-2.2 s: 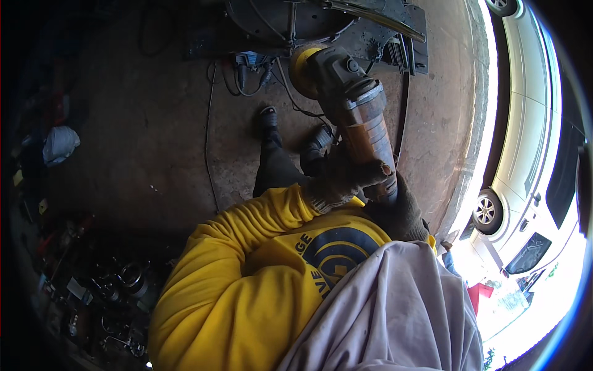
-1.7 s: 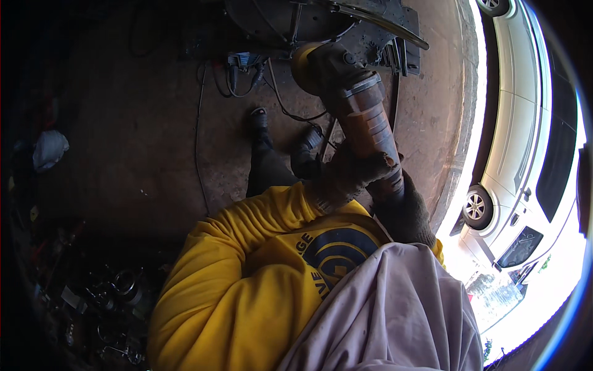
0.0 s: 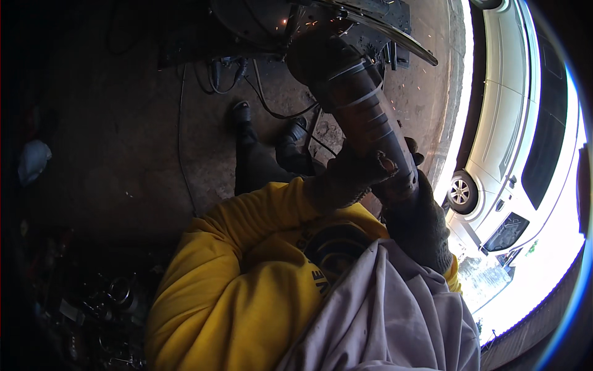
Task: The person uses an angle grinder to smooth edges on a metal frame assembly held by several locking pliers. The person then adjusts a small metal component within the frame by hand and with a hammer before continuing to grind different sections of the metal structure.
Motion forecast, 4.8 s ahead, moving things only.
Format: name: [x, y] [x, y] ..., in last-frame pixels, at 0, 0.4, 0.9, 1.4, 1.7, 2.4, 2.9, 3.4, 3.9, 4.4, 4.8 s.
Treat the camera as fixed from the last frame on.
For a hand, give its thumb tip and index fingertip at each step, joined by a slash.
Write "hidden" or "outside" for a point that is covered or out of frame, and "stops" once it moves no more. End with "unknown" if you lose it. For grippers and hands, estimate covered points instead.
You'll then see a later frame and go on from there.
orange angle grinder: [359, 107] [361, 108] [362, 109] [361, 107] [364, 112] [361, 107] [360, 106] [364, 106] [369, 104] [366, 101] [372, 104]
left hand: [394, 167]/[393, 139] [393, 167]/[391, 133] [389, 170]/[382, 131] [394, 167]/[391, 130] [391, 168]/[388, 132] [384, 169]/[382, 138] [387, 177]/[384, 153] [391, 173]/[389, 149] [400, 159]/[402, 144] [399, 159]/[398, 138] [404, 159]/[407, 144]
right hand: [356, 166]/[374, 139] [357, 163]/[374, 139] [358, 161]/[374, 139] [358, 160]/[373, 141] [357, 160]/[368, 142] [357, 161]/[365, 143] [356, 160]/[367, 140] [365, 156]/[375, 140] [372, 152]/[379, 137] [377, 150]/[381, 135] [378, 149]/[381, 135]

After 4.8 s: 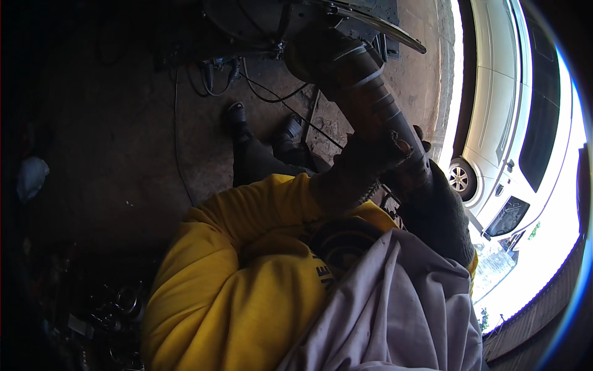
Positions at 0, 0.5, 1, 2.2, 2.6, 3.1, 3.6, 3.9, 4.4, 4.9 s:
left hand: [402, 147]/[404, 132] [395, 147]/[395, 128] [396, 162]/[396, 132] [399, 146]/[401, 131] [396, 139]/[397, 123] [400, 149]/[396, 124] unknown
right hand: [375, 140]/[377, 126] [374, 142]/[374, 128] [372, 142]/[370, 130] [367, 149]/[363, 138] [366, 142]/[361, 135] [368, 143]/[364, 133] [375, 143]/[371, 130] [375, 145]/[371, 131] [377, 146]/[373, 129] [370, 145]/[366, 122]

